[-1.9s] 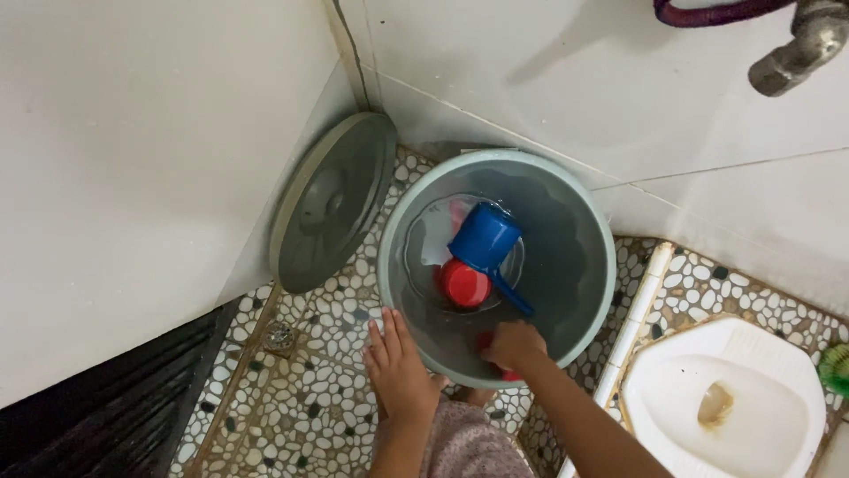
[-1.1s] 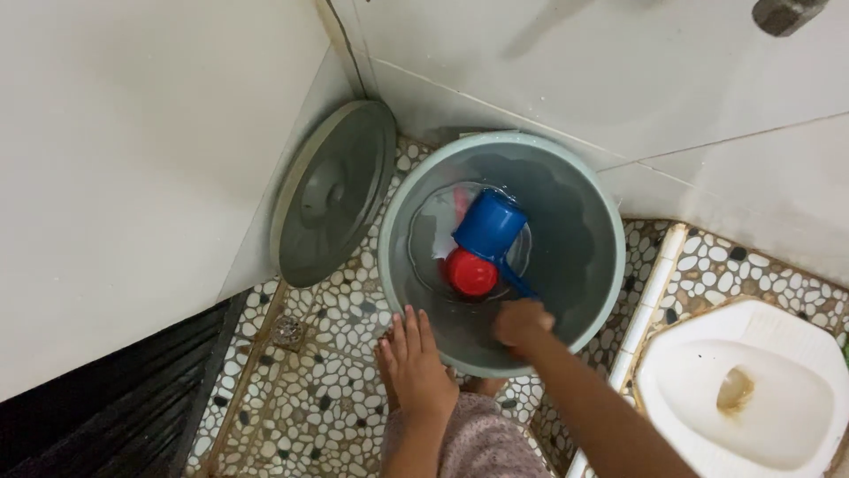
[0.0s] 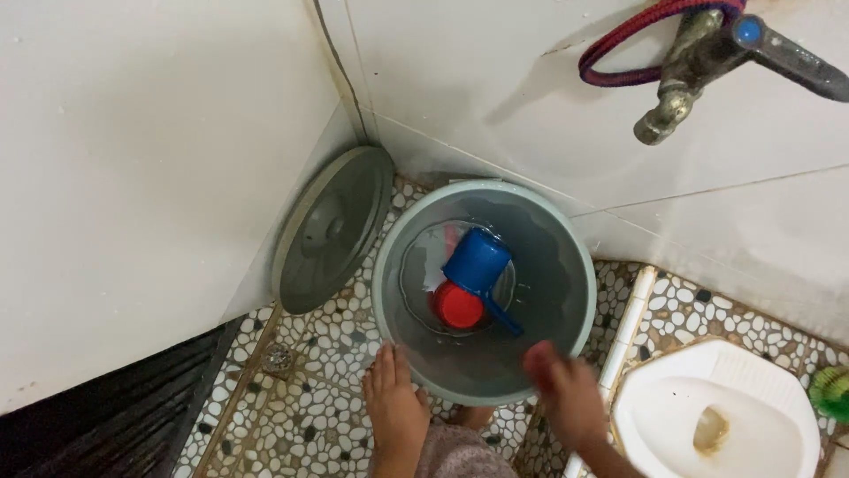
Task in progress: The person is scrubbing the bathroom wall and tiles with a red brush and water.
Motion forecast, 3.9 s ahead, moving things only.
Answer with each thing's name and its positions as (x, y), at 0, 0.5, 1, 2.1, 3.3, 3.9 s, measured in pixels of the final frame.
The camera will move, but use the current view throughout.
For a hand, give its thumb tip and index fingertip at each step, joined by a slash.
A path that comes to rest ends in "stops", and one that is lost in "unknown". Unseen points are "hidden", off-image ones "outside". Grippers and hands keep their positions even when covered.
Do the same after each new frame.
red scrub brush: (540, 365) (596, 270) (358, 286) (560, 389) (590, 267) (456, 311)
left hand: (418, 390)/(395, 344) (413, 372)/(383, 340) (415, 377)/(385, 337) (418, 380)/(378, 340) (430, 394)/(381, 340) (474, 318)/(460, 310)
right hand: (543, 394)/(545, 363) (573, 292)/(604, 262) (377, 313)/(363, 293) (548, 408)/(568, 379) (561, 278)/(601, 270) (464, 347)/(478, 314)

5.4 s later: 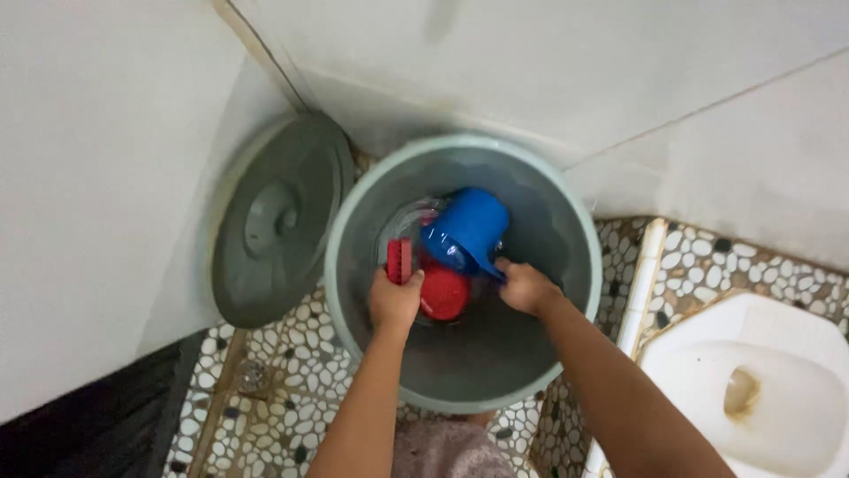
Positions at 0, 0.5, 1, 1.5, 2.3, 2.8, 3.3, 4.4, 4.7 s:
red scrub brush: (399, 262) (421, 238) (419, 223) hidden hidden hidden hidden hidden hidden
blue plastic water dipper: (466, 231) (526, 233) (798, 193) hidden hidden hidden hidden hidden hidden
left hand: (419, 271)/(397, 268) (458, 265)/(406, 246) (495, 296)/(375, 193) unknown
right hand: (509, 285)/(497, 259) (563, 344)/(552, 298) (723, 371)/(735, 295) unknown

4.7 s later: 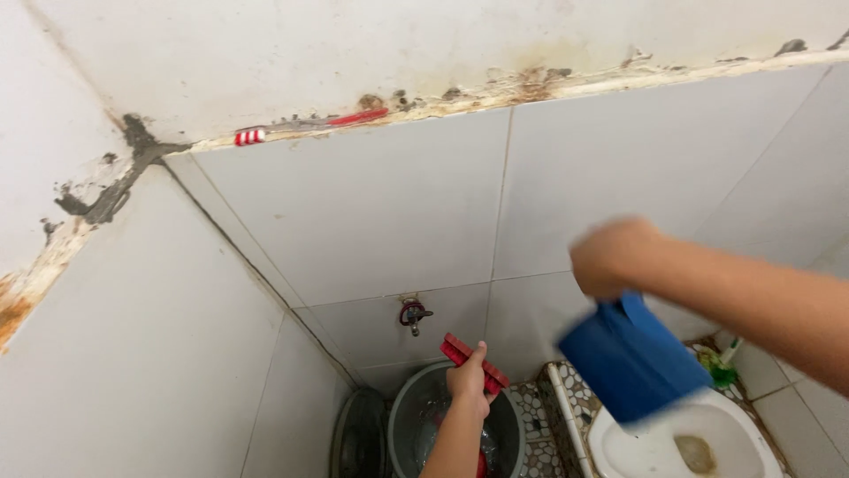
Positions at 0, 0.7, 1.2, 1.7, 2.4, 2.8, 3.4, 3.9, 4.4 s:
red scrub brush: (474, 364) (442, 389) (428, 437) (430, 436) (421, 429) (419, 428) (420, 424) (469, 336) (489, 317)
blue plastic water dipper: (633, 361) (521, 324) (462, 378) (438, 383) (430, 390) (431, 394) (449, 379) (532, 278) (654, 281)
left hand: (479, 343)/(480, 354) (451, 370)/(442, 383) (436, 423)/(425, 438) (439, 425)/(426, 441) (428, 418)/(420, 429) (426, 417)/(419, 426) (420, 404)/(417, 421) (461, 322)/(469, 325) (484, 295)/(493, 311)
right hand: (612, 279)/(607, 279) (544, 297)/(550, 294) (487, 378)/(489, 375) (450, 393)/(453, 387) (438, 414)/(439, 414) (439, 421)/(441, 421) (500, 404)/(501, 394) (582, 298)/(593, 290) (704, 300)/(719, 301)

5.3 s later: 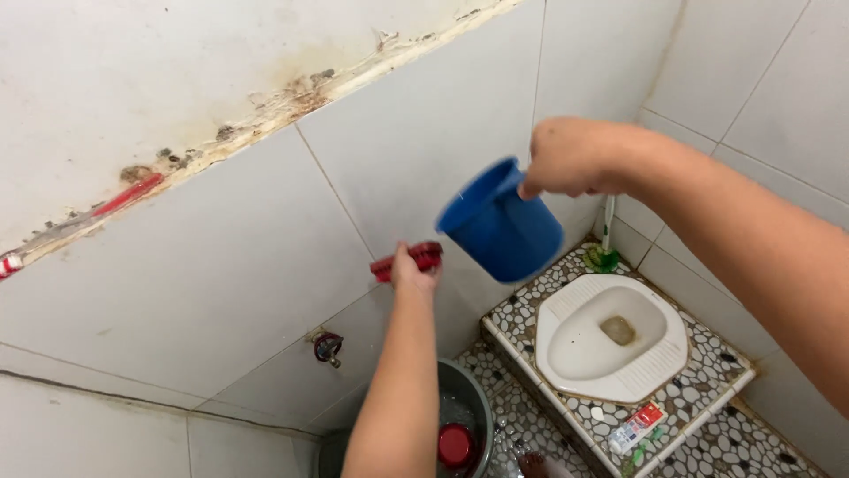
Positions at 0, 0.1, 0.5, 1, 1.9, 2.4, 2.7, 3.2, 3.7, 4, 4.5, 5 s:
red scrub brush: (407, 262) (425, 279) (435, 237) (451, 258) (498, 238) (537, 283) (539, 195) (516, 268) (432, 238) (437, 302) (406, 347) (380, 383)
blue plastic water dipper: (501, 223) (527, 253) (499, 191) (580, 223) (619, 166) (634, 228) (635, 120) (713, 247) (524, 170) (565, 258) (444, 234) (442, 329)
left hand: (402, 242)/(412, 247) (422, 260)/(432, 266) (435, 214)/(445, 221) (450, 239)/(456, 250) (498, 218)/(505, 227) (541, 263)/(541, 281) (542, 173)/(544, 188) (515, 246)/(520, 257) (429, 215)/(436, 226) (431, 279)/(438, 289) (397, 330)/(406, 342) (367, 366)/(381, 375)
right hand: (522, 188)/(549, 190) (535, 213)/(565, 210) (488, 137)/(509, 140) (595, 168)/(582, 167) (661, 119)/(663, 123) (625, 162)/(627, 166) (667, 55)/(669, 54) (690, 173)/(707, 178) (541, 83)/(542, 78) (578, 191)/(573, 187) (392, 175)/(393, 171) (406, 266)/(404, 268)

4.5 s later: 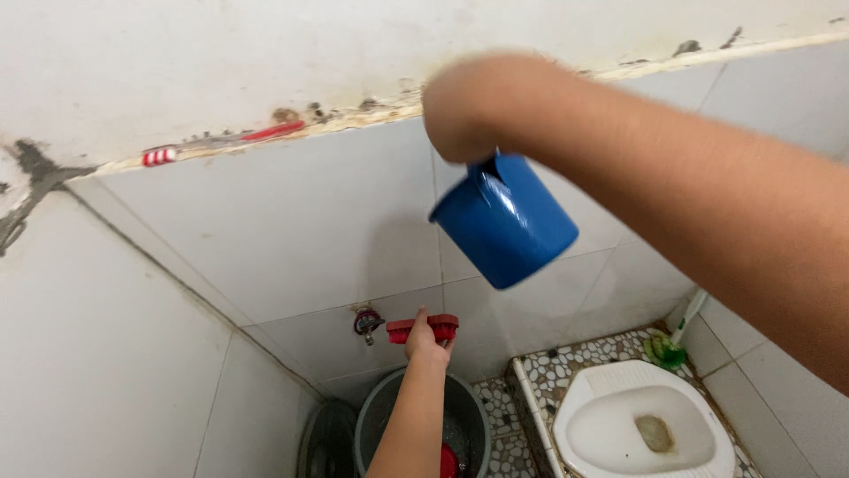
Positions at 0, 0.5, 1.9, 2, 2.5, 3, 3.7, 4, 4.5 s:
red scrub brush: (423, 328) (387, 351) (394, 426) (394, 425) (397, 430) (390, 421) (380, 413) (320, 413) (190, 409)
blue plastic water dipper: (504, 222) (468, 310) (400, 371) (397, 372) (408, 379) (395, 387) (378, 373) (327, 356) (198, 267)
left hand: (421, 309)/(424, 324) (383, 330)/(391, 345) (392, 409)/(395, 424) (393, 408)/(392, 429) (397, 416)/(398, 433) (390, 407)/(395, 421) (375, 395)/(381, 413) (318, 394)/(324, 408) (191, 381)/(185, 415)
right hand: (479, 153)/(481, 151) (457, 242)/(454, 244) (418, 379)/(414, 370) (419, 382)/(410, 371) (403, 397)/(404, 396) (408, 399)/(403, 394) (416, 379)/(409, 358) (373, 374)/(370, 352) (269, 274)/(268, 255)

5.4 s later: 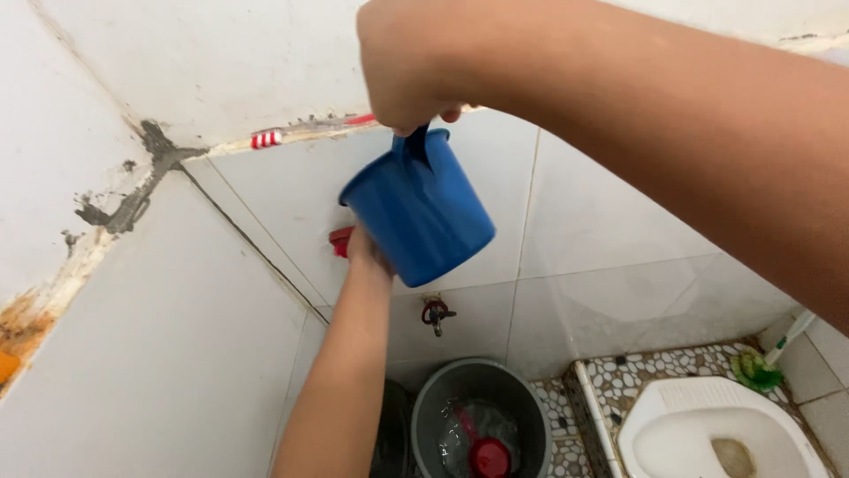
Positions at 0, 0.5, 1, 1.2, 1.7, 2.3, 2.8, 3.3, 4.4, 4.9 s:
red scrub brush: (349, 243) (403, 259) (298, 318) (259, 311) (312, 412) (246, 379) (315, 428) (331, 422) (440, 427) (447, 418)
blue plastic water dipper: (418, 210) (537, 251) (315, 266) (262, 241) (355, 347) (237, 290) (347, 318) (354, 280) (466, 387) (453, 376)
left hand: (360, 205)/(386, 196) (405, 236)/(413, 251) (300, 290)/(302, 303) (276, 289)/(271, 302) (320, 393)/(320, 403) (252, 359)/(254, 374) (324, 411)/(319, 423) (340, 404)/(335, 414) (444, 412)/(434, 428) (451, 404)/(452, 419)
right hand: (413, 123)/(425, 107) (533, 169)/(533, 155) (283, 186)/(274, 163) (243, 153)/(253, 134) (276, 313)/(256, 299) (196, 207)/(178, 183) (272, 281)/(256, 270) (302, 236)/(305, 232) (479, 394)/(479, 382) (467, 374)/(467, 371)

